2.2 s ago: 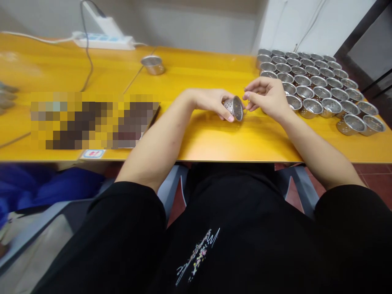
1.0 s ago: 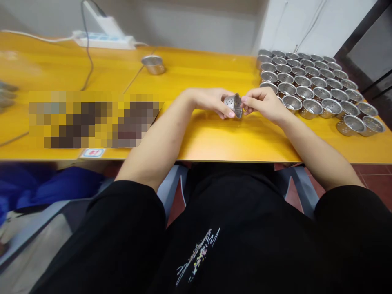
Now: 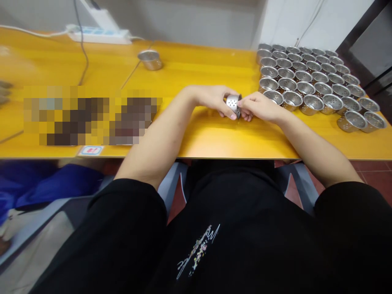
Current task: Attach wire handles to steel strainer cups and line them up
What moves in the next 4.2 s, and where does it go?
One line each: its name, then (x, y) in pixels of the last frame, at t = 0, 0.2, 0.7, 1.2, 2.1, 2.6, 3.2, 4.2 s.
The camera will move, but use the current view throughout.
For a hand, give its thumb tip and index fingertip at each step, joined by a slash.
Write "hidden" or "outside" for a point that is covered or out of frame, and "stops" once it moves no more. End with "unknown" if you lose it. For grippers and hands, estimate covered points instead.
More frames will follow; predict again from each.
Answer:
left hand: (232, 125)/(241, 113) (234, 124)/(241, 111) (233, 125)/(242, 111) (235, 124)/(241, 108) (233, 124)/(243, 108) (235, 124)/(240, 108) (234, 123)/(241, 109) (233, 122)/(243, 104)
right hand: (231, 103)/(246, 114) (233, 104)/(246, 115) (234, 107)/(246, 117) (233, 107)/(246, 117) (231, 103)/(245, 116) (230, 104)/(246, 115) (230, 103)/(247, 114) (225, 95)/(249, 107)

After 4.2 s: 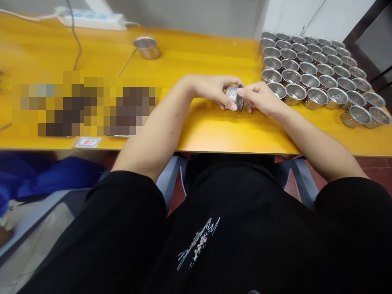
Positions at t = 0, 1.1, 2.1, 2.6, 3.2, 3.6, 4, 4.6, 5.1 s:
perforated steel strainer cup: (235, 97) (236, 95) (233, 95) (237, 94) (234, 101) (227, 108) stops
thin wire handle: hidden (247, 75) hidden hidden (243, 86) (240, 88) (238, 89) (236, 93) (234, 95)
left hand: (234, 116)/(244, 97) (234, 113)/(241, 99) (240, 110)/(241, 96) (233, 113)/(245, 95) (239, 95)/(241, 96) (227, 93)/(235, 90) (232, 99)/(235, 95) (234, 102)/(232, 94) (238, 99)/(233, 94)
right hand: (226, 86)/(250, 100) (240, 69)/(244, 85) (238, 83)/(238, 89) (235, 84)/(236, 84) (238, 77)/(243, 79) (237, 80)/(243, 81) (234, 85)/(240, 84) (232, 89)/(236, 96) (231, 93)/(235, 98)

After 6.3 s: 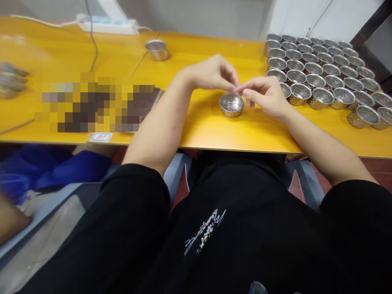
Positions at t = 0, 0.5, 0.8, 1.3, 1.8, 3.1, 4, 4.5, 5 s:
left hand: (235, 98)/(245, 95) (237, 98)/(242, 94) (235, 99)/(239, 96) (233, 96)/(242, 98) (232, 111)/(245, 100) (243, 111)/(250, 98) (242, 108)/(246, 99) stops
right hand: (237, 92)/(238, 96) (234, 98)/(235, 97) (232, 103)/(237, 99) (232, 108)/(234, 98) (230, 106)/(233, 97) (230, 97)/(238, 94) (227, 95)/(238, 94) stops

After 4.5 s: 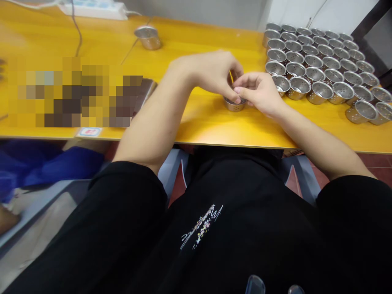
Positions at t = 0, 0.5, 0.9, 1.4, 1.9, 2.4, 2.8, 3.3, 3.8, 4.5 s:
perforated steel strainer cup: (235, 102) (234, 102) (235, 102) (235, 102) (235, 102) (235, 102) (238, 94) (239, 99) (238, 103) (258, 73)
thin wire handle: hidden hidden hidden hidden hidden hidden (239, 84) (239, 88) (245, 79) (257, 61)
left hand: (240, 102)/(241, 95) (240, 102)/(242, 94) (241, 104)/(245, 95) (242, 102)/(248, 94) (242, 105)/(248, 96) (240, 104)/(237, 96) (237, 84)/(237, 85) (237, 93)/(235, 90) (232, 96)/(233, 97) (256, 41)/(243, 55)
right hand: (222, 90)/(235, 87) (221, 88)/(234, 87) (223, 91)/(235, 87) (222, 92)/(236, 88) (222, 95)/(236, 88) (222, 94)/(234, 85) (231, 85)/(241, 81) (236, 89)/(239, 87) (234, 98)/(237, 93) (261, 64)/(270, 65)

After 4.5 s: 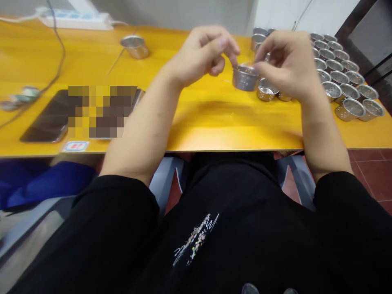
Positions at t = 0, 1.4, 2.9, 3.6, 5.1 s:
perforated steel strainer cup: (246, 77) (236, 103) (243, 91) (338, 75) (329, 109)
thin wire handle: (244, 65) (238, 91) (225, 74) (227, 83) (227, 82)
left hand: (240, 46)/(230, 59) (237, 92)/(235, 92) (216, 72)/(219, 72) (214, 84)/(215, 79) (215, 82)/(216, 79)
right hand: (248, 68)/(257, 68) (239, 98)/(241, 97) (243, 83)/(246, 84) (324, 78)/(328, 68) (346, 85)/(347, 89)

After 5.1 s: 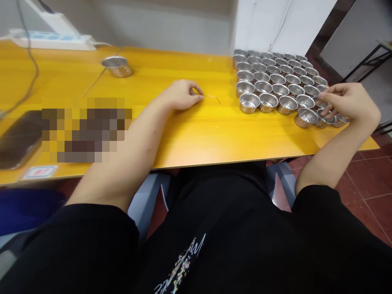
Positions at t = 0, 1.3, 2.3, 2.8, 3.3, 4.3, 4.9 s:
perforated steel strainer cup: (117, 67) (117, 67) (197, 74) (197, 78) (194, 74) (197, 75) (196, 82)
thin wire handle: (213, 97) (214, 98) hidden hidden (208, 111) (208, 101) (211, 89)
left hand: (200, 98)/(201, 95) (170, 78)/(136, 67) (210, 77)/(193, 74) (202, 90)/(195, 78) (203, 91)/(194, 60) (207, 93)/(200, 70) (203, 98)/(199, 79)
right hand: (317, 98)/(318, 101) (310, 92)/(308, 96) (207, 98)/(200, 92) (210, 100)/(203, 97) (217, 112)/(209, 103) (203, 93)/(205, 85) (206, 76)/(210, 78)

